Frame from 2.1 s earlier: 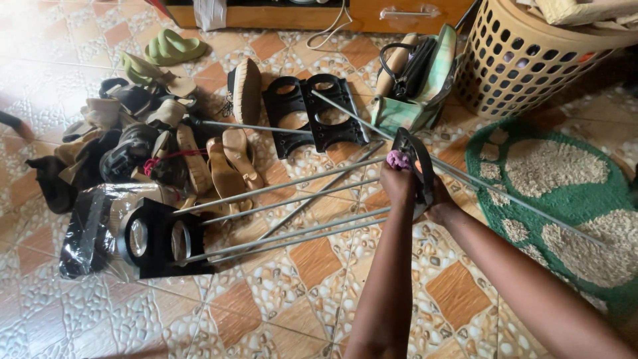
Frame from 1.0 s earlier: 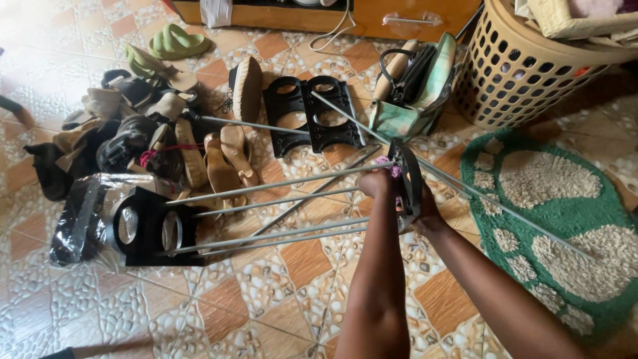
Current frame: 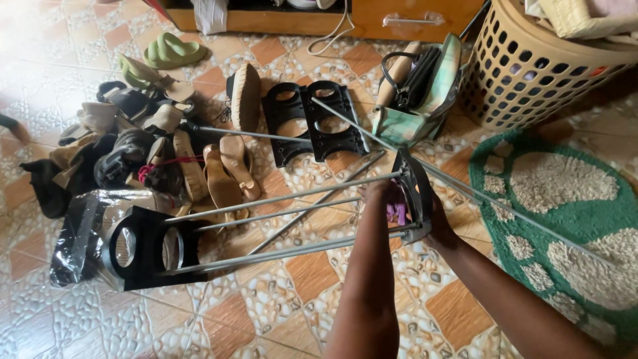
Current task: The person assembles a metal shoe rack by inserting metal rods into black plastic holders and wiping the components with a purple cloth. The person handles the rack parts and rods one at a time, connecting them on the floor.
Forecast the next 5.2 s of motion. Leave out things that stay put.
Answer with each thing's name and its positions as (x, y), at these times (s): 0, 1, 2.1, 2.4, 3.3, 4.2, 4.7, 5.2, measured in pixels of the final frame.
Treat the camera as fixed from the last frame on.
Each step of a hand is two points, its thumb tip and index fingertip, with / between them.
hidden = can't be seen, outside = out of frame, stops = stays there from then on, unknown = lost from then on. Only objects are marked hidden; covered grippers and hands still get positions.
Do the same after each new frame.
purple cloth: (397, 210) (380, 154) (405, 168) (400, 184) (401, 197) (410, 244) (396, 204) (399, 196)
shoe rack frame of metal rods and black ends: (287, 225) (285, 226) (286, 220) (275, 219) (282, 225) (299, 236) (292, 223) (294, 220)
left hand: (402, 193)/(393, 179) (386, 161)/(384, 158) (413, 178)/(407, 171) (411, 192)/(406, 186) (388, 192)/(399, 194) (420, 248)/(418, 238) (410, 228)/(414, 229) (417, 208)/(404, 195)
right hand: (416, 203)/(413, 194) (418, 176)/(408, 163) (422, 179)/(414, 169) (407, 184)/(410, 153) (421, 180)/(408, 175) (432, 190)/(422, 185) (421, 193)/(413, 195) (420, 197)/(415, 198)

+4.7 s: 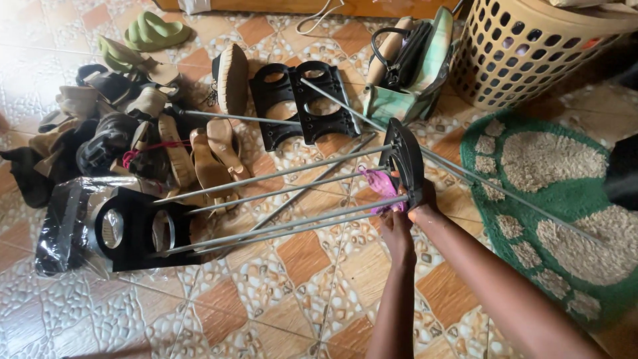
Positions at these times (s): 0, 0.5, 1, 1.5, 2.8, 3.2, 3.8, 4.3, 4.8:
purple cloth: (383, 186) (386, 179) (390, 178) (383, 177) (391, 203) (390, 215) (353, 197) (343, 222) (262, 157)
left hand: (397, 209)/(400, 211) (403, 190)/(391, 178) (408, 192)/(400, 180) (396, 182)/(386, 172) (403, 217)/(399, 215) (404, 223)/(402, 220) (382, 206)/(369, 207) (353, 211)/(350, 208) (273, 154)/(270, 150)
right hand: (407, 175)/(399, 177) (405, 178)/(401, 180) (411, 179)/(403, 180) (408, 181)/(403, 189) (410, 184)/(405, 193) (407, 186)/(404, 196) (397, 187)/(395, 196) (422, 146)/(411, 153) (293, 134)/(299, 135)

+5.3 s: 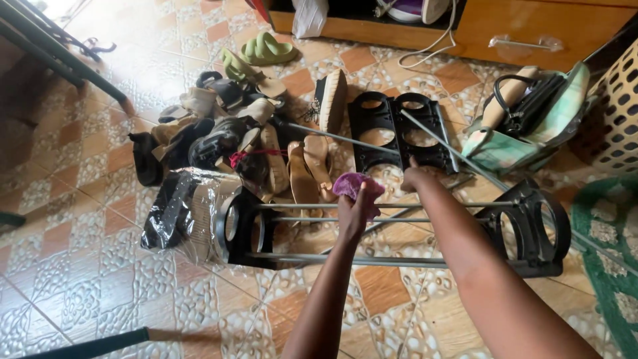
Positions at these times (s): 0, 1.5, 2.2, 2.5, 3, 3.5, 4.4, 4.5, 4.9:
purple cloth: (358, 189) (402, 251) (403, 299) (347, 248) (336, 221) (368, 235) (358, 214) (352, 212) (373, 154)
black plastic side panel: (424, 132) (390, 217) (386, 241) (402, 250) (376, 239) (385, 256) (398, 257) (396, 255) (396, 233)
left hand: (363, 182)/(374, 189) (363, 243)/(376, 235) (371, 259)/(389, 248) (338, 249)/(381, 235) (341, 242)/(352, 233) (378, 260)/(376, 247) (384, 252)/(382, 241) (385, 256)/(387, 243) (384, 253)/(383, 238)
right hand: (399, 193)/(401, 177) (390, 312)/(422, 267) (417, 310)/(419, 272) (345, 231)/(341, 192) (329, 201)/(335, 171) (359, 176)/(372, 182) (392, 193)/(370, 196) (320, 229)/(326, 225) (377, 135)/(378, 149)

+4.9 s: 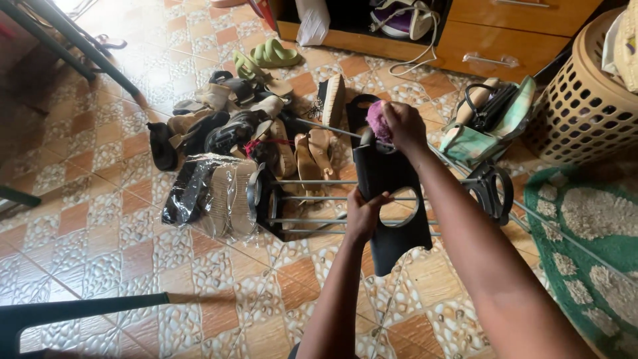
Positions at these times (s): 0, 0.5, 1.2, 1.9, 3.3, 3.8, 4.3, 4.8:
purple cloth: (379, 122) (367, 165) (371, 205) (379, 196) (376, 150) (391, 126) (408, 178) (358, 197)
black plastic side panel: (390, 194) (344, 152) (337, 142) (332, 156) (368, 178) (383, 175) (354, 153) (321, 144)
left hand: (386, 194)/(385, 184) (345, 160)/(344, 156) (338, 165)/(327, 158) (288, 177)/(303, 173) (357, 180)/(348, 160) (370, 184)/(359, 163) (346, 174)/(330, 160) (315, 169)/(297, 158)
right hand: (383, 106)/(381, 119) (374, 168)/(374, 147) (387, 157)/(400, 161) (366, 191)/(369, 173) (383, 160)/(380, 154) (392, 139)/(389, 129) (425, 161)/(424, 157) (353, 217)/(357, 205)

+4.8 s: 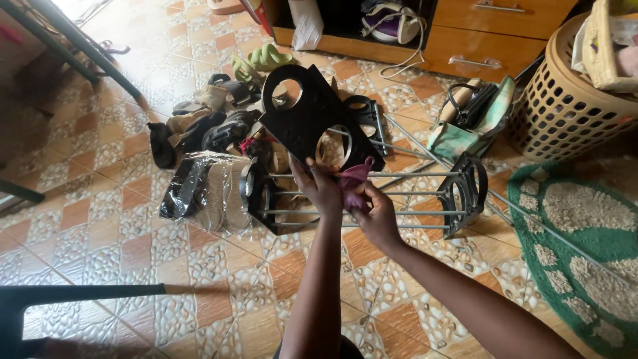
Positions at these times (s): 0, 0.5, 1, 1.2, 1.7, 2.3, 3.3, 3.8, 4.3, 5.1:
purple cloth: (354, 185) (375, 190) (291, 194) (283, 183) (271, 176) (274, 176) (269, 191) (270, 190) (282, 189) (513, 293)
shoe rack frame of metal rods and black ends: (361, 200) (361, 200) (343, 206) (339, 202) (335, 191) (334, 185) (337, 186) (338, 193) (348, 215) (357, 238)
black plastic side panel: (319, 135) (246, 129) (198, 138) (194, 131) (189, 130) (212, 134) (219, 135) (222, 131) (230, 138) (219, 153)
left hand: (314, 158)/(297, 148) (233, 160)/(223, 148) (197, 176)/(202, 170) (200, 176)/(207, 172) (227, 172)/(219, 166) (241, 189)/(244, 195) (244, 197)/(241, 191) (242, 202)/(236, 194) (244, 199)/(243, 198) (373, 285)/(404, 230)
right hand: (349, 205)/(353, 193) (375, 160)/(375, 152) (261, 166)/(259, 130) (259, 161)/(254, 138) (249, 145)/(243, 145) (249, 150)/(243, 153) (247, 155)/(251, 156) (247, 154)/(254, 154) (262, 154)/(261, 156) (466, 257)/(470, 255)

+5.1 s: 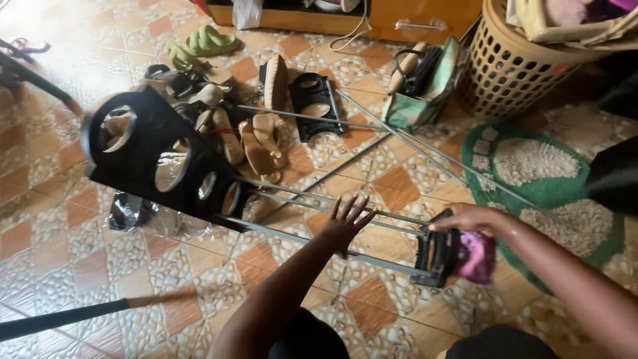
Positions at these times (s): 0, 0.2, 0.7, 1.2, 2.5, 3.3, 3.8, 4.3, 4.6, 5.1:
purple cloth: (476, 256) (471, 222) (327, 167) hidden (405, 171) (411, 172) (304, 166) (334, 146) (328, 155) (319, 154)
shoe rack frame of metal rods and black ends: (324, 221) (330, 216) (335, 201) (331, 188) (331, 236) stops
black plastic side panel: (152, 152) (156, 149) (161, 147) (165, 140) (151, 187) stops
black plastic side panel: (316, 106) (316, 106) (316, 106) (316, 106) (338, 164) (325, 178) (355, 193) (357, 203) (355, 203) (367, 212)
left hand: (345, 265)/(371, 208) (349, 248)/(377, 195) (378, 235)/(379, 186) (379, 230)/(379, 179) (306, 179)/(304, 169) (288, 180)/(294, 169) (289, 187)/(318, 165) (347, 200)/(338, 183) (344, 201)/(332, 177) (355, 205)/(345, 178)
right hand: (431, 227)/(436, 225) (431, 191)/(443, 185) (320, 148)/(317, 140) (311, 156)/(311, 157) (415, 134)/(418, 129) (406, 142)/(401, 136) (303, 194)/(296, 170) (331, 151)/(336, 134) (326, 160)/(327, 149) (318, 159)/(323, 143)

